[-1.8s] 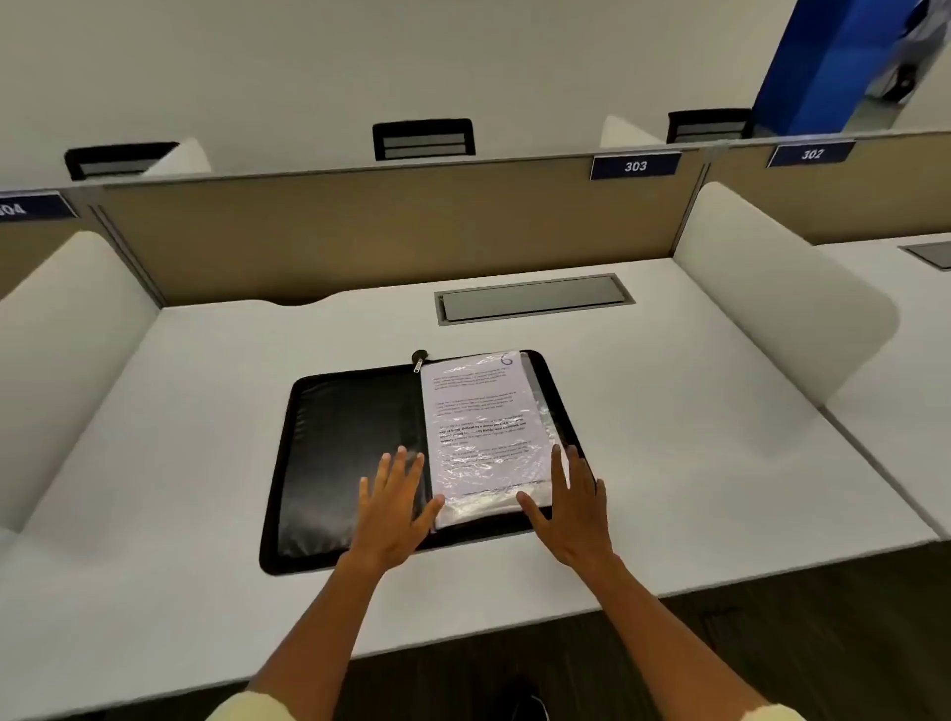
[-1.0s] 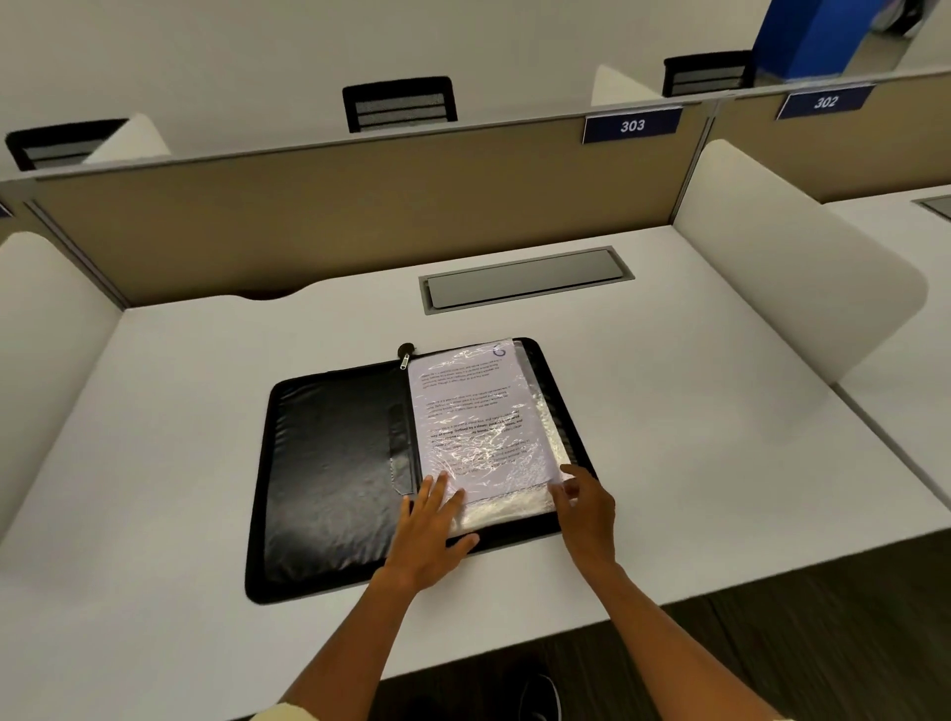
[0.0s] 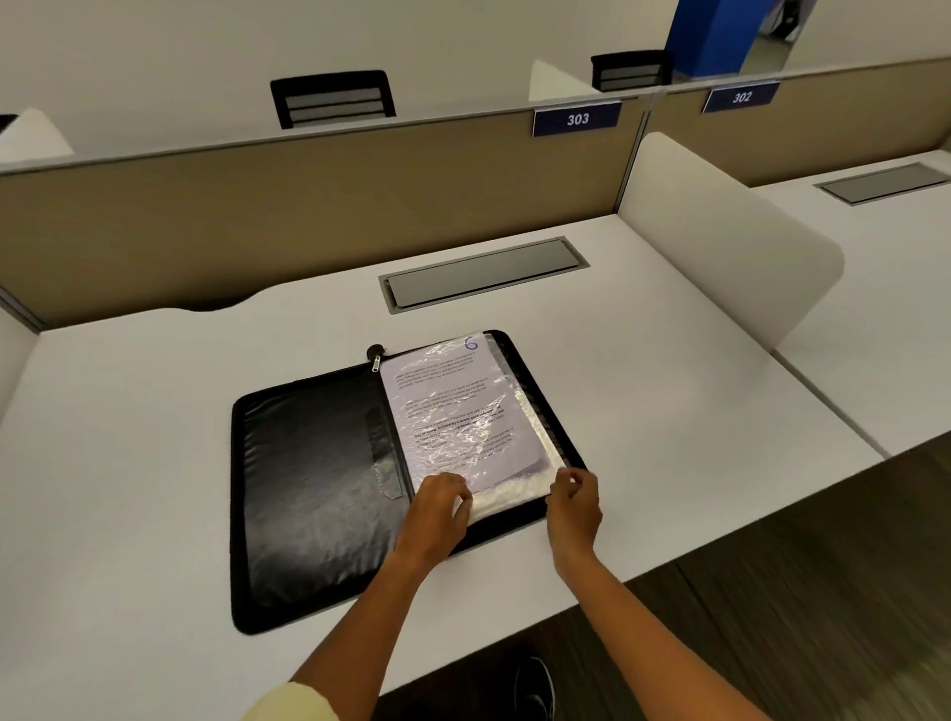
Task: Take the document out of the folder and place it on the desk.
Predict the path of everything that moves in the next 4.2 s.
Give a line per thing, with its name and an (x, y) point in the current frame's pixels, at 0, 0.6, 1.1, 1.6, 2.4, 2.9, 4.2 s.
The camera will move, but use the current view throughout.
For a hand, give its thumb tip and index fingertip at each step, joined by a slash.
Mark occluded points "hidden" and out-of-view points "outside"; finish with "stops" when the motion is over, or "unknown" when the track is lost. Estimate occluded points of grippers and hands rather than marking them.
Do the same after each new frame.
printed sheet marked 6: (461, 415) (461, 415) (461, 415) (458, 415) (472, 441) (488, 492) (621, 606)
left hand: (465, 501)/(468, 501) (465, 500)/(466, 498) (463, 505)/(466, 500) (447, 504)/(453, 481) (456, 507)/(445, 472) (459, 539)/(448, 497) (525, 553)/(514, 502)
right hand: (565, 475)/(562, 471) (482, 504)/(492, 492) (482, 496)/(493, 491) (482, 476)/(487, 484) (505, 520)/(506, 521) (515, 560)/(520, 562) (744, 694)/(727, 700)

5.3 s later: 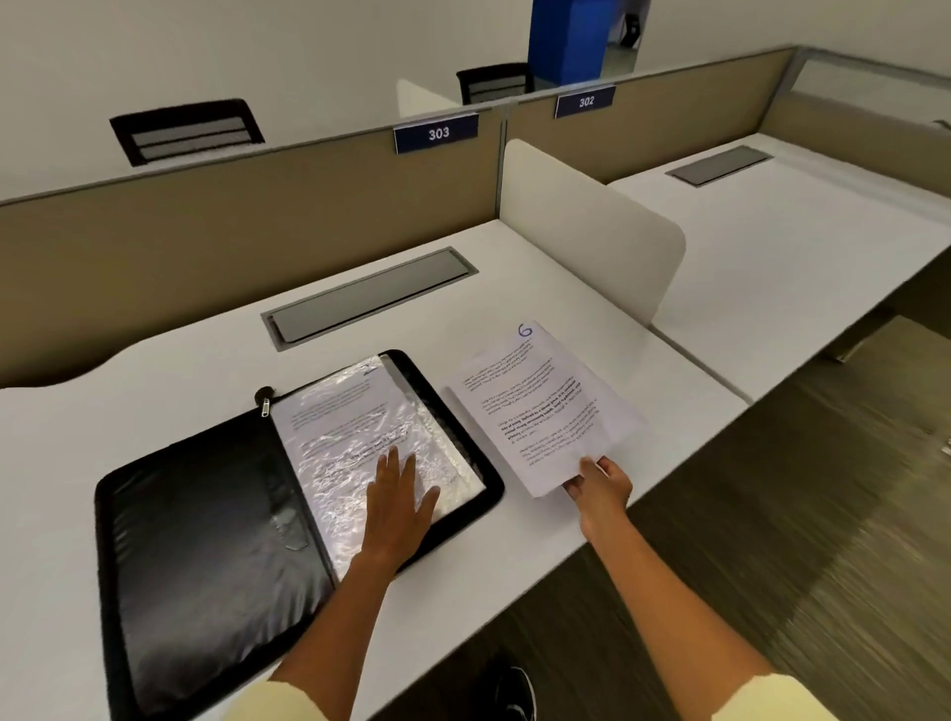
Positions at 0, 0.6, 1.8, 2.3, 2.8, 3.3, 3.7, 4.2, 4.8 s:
printed sheet marked 6: (544, 404) (524, 386) stops
clear plastic sleeve: (373, 456) (373, 456) (258, 497) (221, 538) (220, 537) (213, 549) stops
left hand: (434, 488)/(408, 452) (450, 480)/(409, 454) (227, 537)/(224, 516) (168, 606)/(170, 618) (199, 627)/(171, 603) (359, 570)/(344, 552) (384, 540)/(382, 538) (372, 525)/(377, 531) (367, 525)/(373, 528)
right hand: (580, 463)/(582, 453) (569, 430)/(563, 428) (443, 492)/(447, 474) (435, 497)/(446, 474) (443, 498)/(455, 477) (451, 487)/(445, 490) (457, 474)/(447, 480) (405, 528)/(407, 514) (379, 508)/(384, 492)

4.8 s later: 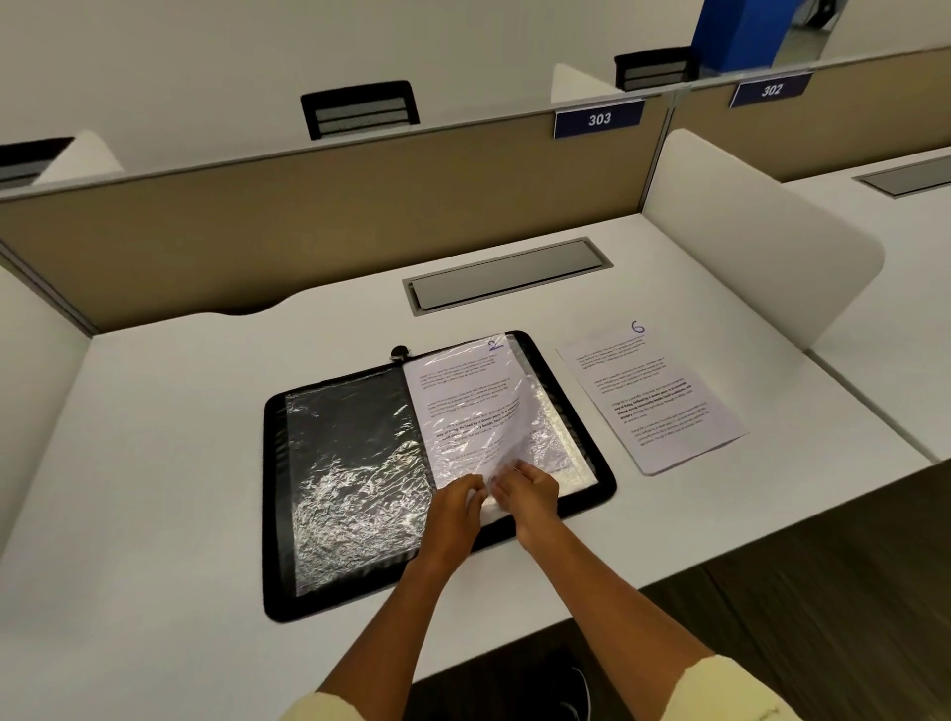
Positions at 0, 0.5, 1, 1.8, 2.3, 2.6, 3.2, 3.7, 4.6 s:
clear plastic sleeve: (481, 422) (486, 421) (486, 421) (484, 421) (485, 422) (480, 422) (471, 416) (457, 419) (489, 423)
left hand: (482, 490)/(487, 494) (488, 491)/(485, 491) (482, 482)/(486, 489) (475, 481)/(479, 484) (475, 482)/(480, 485) (488, 491)/(486, 486) (493, 462)/(493, 468) (475, 466)/(463, 467) (498, 481)/(496, 482)
right hand: (495, 477)/(501, 463) (495, 480)/(513, 469) (482, 478)/(503, 467) (511, 487)/(508, 484) (515, 480)/(543, 470) (525, 458)/(527, 460) (493, 454)/(510, 434) (495, 448)/(497, 444) (538, 498)/(546, 492)

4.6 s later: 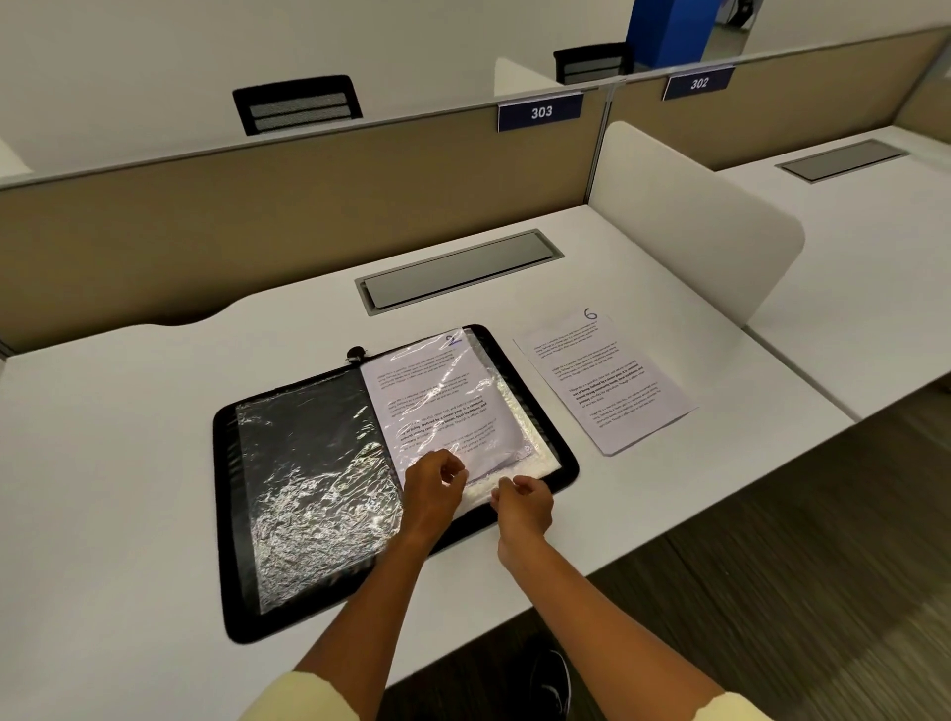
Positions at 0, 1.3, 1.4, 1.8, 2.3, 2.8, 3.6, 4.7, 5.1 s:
printed sheet marked 2: (443, 404) (443, 422) (447, 433) (465, 476) (467, 495) (495, 542) (635, 621) (609, 415) (598, 387)
left hand: (464, 475)/(462, 476) (424, 519)/(403, 478) (415, 523)/(397, 480) (419, 535)/(405, 492) (419, 553)/(404, 505) (435, 584)/(414, 535) (546, 657)/(514, 595) (535, 462)/(499, 433) (538, 452)/(498, 434)
right hand: (505, 487)/(512, 481) (486, 488)/(492, 480) (494, 496)/(502, 487) (516, 544)/(516, 544) (512, 572)/(510, 569) (551, 636)/(550, 633) outside (642, 479)/(644, 469) (637, 433)/(637, 430)

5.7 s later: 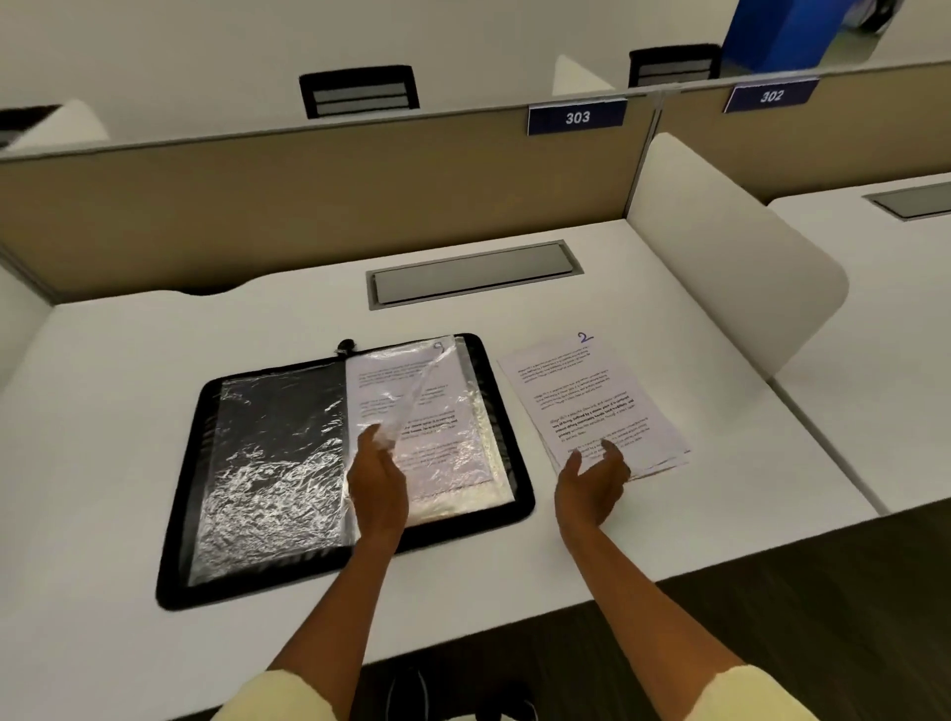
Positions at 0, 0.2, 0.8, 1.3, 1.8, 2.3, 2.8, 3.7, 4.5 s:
printed sheet marked 9: (418, 422) (418, 422) (418, 422) (418, 422) (418, 422) (418, 422) (418, 422) (403, 428) (408, 499)
clear plastic sleeve: (394, 424) (328, 438) (275, 462) (267, 467) stops
clear plastic sleeve: (449, 439) (449, 439) (449, 439) (449, 439) (422, 428) (424, 429) (421, 428) (417, 432) (414, 433)
left hand: (376, 447)/(382, 431) (302, 459)/(295, 434) (203, 522)/(155, 502) (261, 502)/(249, 468) (403, 537)/(394, 512) (386, 496)/(389, 505) (391, 501)/(395, 501) (351, 519)/(363, 491) (357, 528)/(368, 494)
right hand: (575, 458)/(603, 444) (512, 465)/(518, 453) (474, 488)/(497, 467) (470, 484)/(471, 486) (465, 466)/(475, 462) (449, 503)/(442, 501) (415, 514)/(433, 498) (410, 507)/(416, 503) (441, 574)/(443, 572)

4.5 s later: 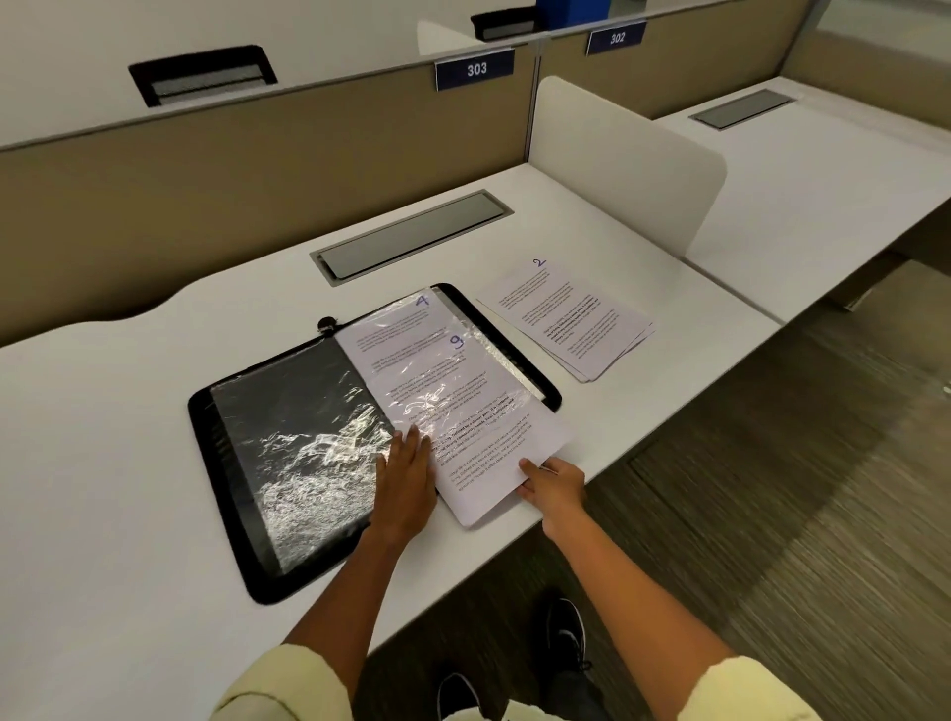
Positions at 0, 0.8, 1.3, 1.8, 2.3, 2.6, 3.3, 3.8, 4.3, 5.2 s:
printed sheet marked 9: (464, 422) (568, 499) (652, 464) (622, 372) (588, 335) (574, 320) stops
clear plastic sleeve: (437, 378) (437, 378) (437, 378) (437, 378) (437, 378) (437, 378) (423, 371) (347, 415) (317, 441) (316, 444)
left hand: (427, 463)/(422, 434) (457, 451)/(433, 428) (491, 424)/(467, 403) (510, 400)/(476, 383) (524, 389)/(473, 366) (526, 386)/(474, 373) (437, 383)/(442, 374) (321, 445)/(334, 433) (286, 495)/(297, 509) (443, 443)/(425, 436)
right hand: (520, 466)/(523, 462) (663, 529)/(658, 530) (748, 503)/(744, 503) (690, 420)/(693, 415) (639, 360)/(642, 357) (625, 343)/(629, 340) (598, 366)/(597, 356) (514, 397)/(514, 386) (506, 406)/(516, 388) (512, 382)/(517, 386)

